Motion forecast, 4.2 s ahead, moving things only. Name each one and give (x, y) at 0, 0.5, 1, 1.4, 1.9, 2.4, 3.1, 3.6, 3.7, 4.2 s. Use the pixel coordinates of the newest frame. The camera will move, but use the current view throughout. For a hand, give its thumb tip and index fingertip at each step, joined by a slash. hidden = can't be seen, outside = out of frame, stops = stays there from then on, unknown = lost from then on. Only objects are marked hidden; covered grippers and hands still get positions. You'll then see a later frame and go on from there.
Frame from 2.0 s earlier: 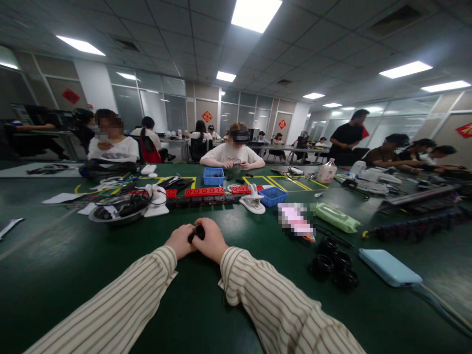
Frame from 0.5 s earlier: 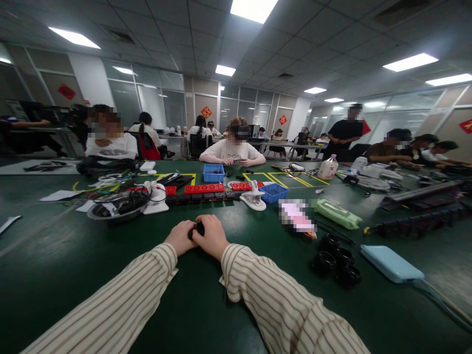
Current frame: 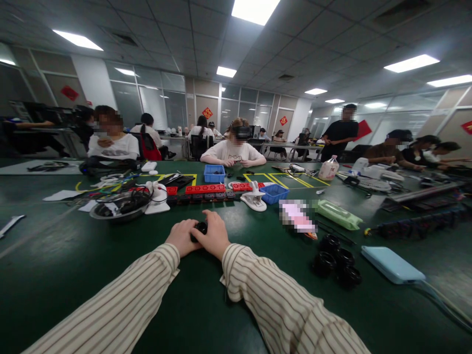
right hand: (193, 229)/(202, 212) (197, 234)/(196, 213) (194, 230)/(201, 215) (196, 233)/(198, 211) (196, 230)/(199, 217) (194, 230)/(201, 215) (190, 232)/(198, 217) (198, 233)/(193, 223) (197, 233)/(193, 219) (193, 229)/(202, 223)

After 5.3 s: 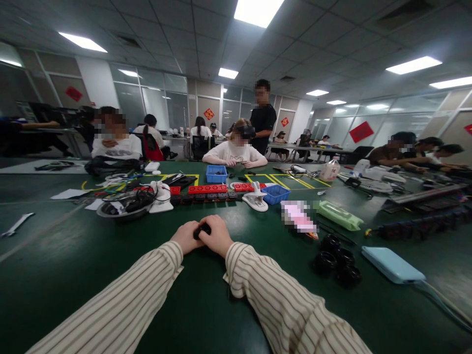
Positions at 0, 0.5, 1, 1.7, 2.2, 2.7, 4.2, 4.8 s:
black plastic threaded fitting: (198, 234) (201, 234) (198, 234) (201, 232) (179, 229) hidden (63, 241) (63, 241)
black plastic ring nut: (205, 228) (207, 224) (204, 228) (213, 217) (219, 220) (220, 220) (123, 229) (26, 231)
left hand: (204, 240)/(203, 232) (208, 240)/(203, 229) (203, 241)/(205, 231) (208, 238)/(204, 230) (186, 235)/(179, 230) unknown
right hand: (200, 232)/(200, 227) (202, 222)/(205, 216) (202, 232)/(197, 222) (209, 220)/(211, 212) (215, 225)/(217, 219) (214, 221)/(218, 217) (229, 206)/(226, 211) (230, 207)/(226, 212)

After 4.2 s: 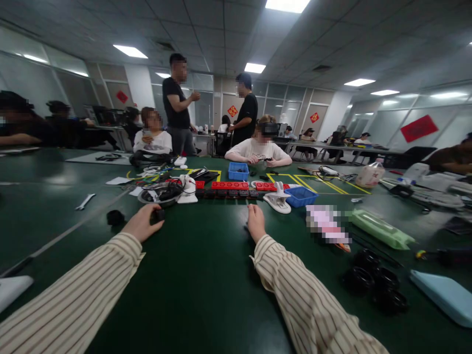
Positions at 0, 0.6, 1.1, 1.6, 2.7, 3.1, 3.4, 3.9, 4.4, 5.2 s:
black plastic ring nut: (157, 215) (92, 208) (114, 213) stops
black plastic fitting with ring nut: (367, 262) (367, 262) (367, 262) (367, 262) (367, 262) (349, 256) (336, 251) (226, 230) (219, 219) (221, 221)
left hand: (162, 219)/(159, 207) (105, 208)/(87, 200) (121, 213)/(112, 207) (133, 209)/(97, 194) (253, 249)/(244, 218) (250, 247)/(241, 218) (249, 248)/(240, 219) (231, 244)/(227, 224) (221, 228)/(219, 221) (222, 230)/(220, 221)
right hand: (251, 204)/(247, 209) (252, 205)/(248, 210) (251, 205)/(247, 210) (253, 205)/(249, 210) (369, 242)/(381, 245) unknown

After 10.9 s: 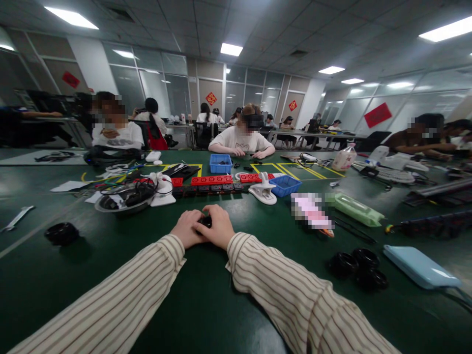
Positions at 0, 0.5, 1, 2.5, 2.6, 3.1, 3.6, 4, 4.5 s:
black plastic fitting with ring nut: (205, 222) (202, 226) (204, 223) (204, 225) (204, 225) (204, 224) (203, 230) stops
right hand: (196, 224)/(202, 213) (201, 228)/(197, 218) (198, 224)/(202, 214) (201, 220)/(202, 210) (203, 219)/(204, 209) (204, 228)/(210, 216) (206, 233)/(202, 224) (201, 229)/(208, 221) (202, 231)/(201, 220)

